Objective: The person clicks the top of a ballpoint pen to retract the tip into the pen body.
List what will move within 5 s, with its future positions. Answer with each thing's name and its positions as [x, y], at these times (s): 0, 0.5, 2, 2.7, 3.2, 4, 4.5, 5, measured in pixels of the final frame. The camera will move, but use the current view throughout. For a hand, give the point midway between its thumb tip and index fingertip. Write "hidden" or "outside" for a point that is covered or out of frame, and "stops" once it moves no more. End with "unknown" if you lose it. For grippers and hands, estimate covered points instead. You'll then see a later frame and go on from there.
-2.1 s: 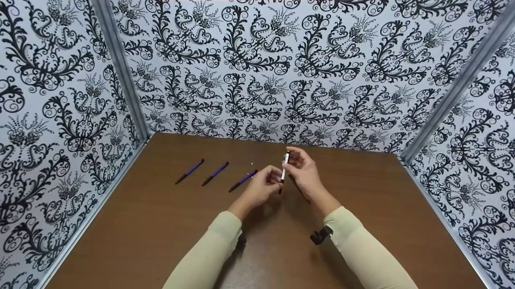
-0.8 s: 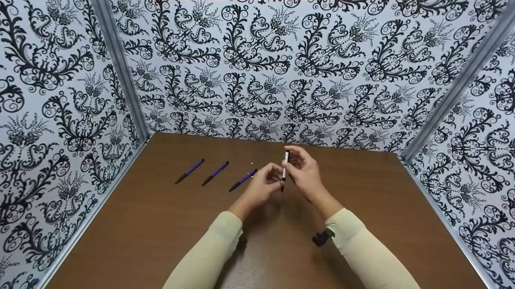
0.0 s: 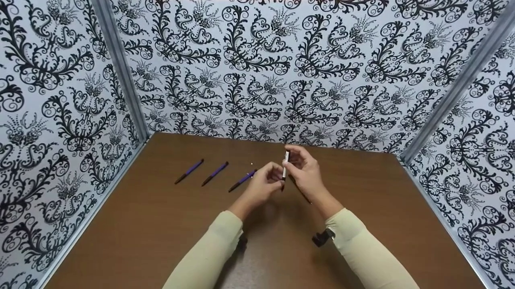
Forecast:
white ballpoint pen: [285, 170] [284, 170] [277, 175] [272, 178] [269, 182] [265, 182] stops
left hand: [285, 180] [285, 180] [273, 187] [267, 188] [265, 191] [261, 190] stops
right hand: [286, 157] [285, 155] [295, 170] [300, 177] [303, 179] [306, 181] stops

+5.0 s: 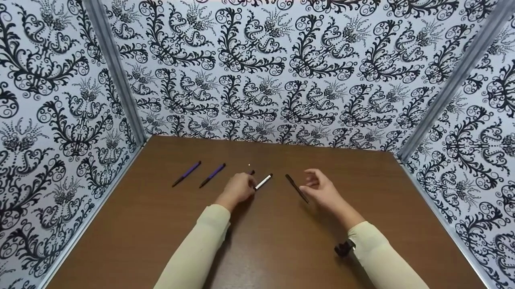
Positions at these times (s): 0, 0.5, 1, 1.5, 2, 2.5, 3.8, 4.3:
left hand: [257, 191] [257, 192] [260, 185] [266, 185] stops
right hand: [304, 182] [305, 182] [306, 183] [307, 185] [308, 185] [304, 188] [299, 196] [299, 191]

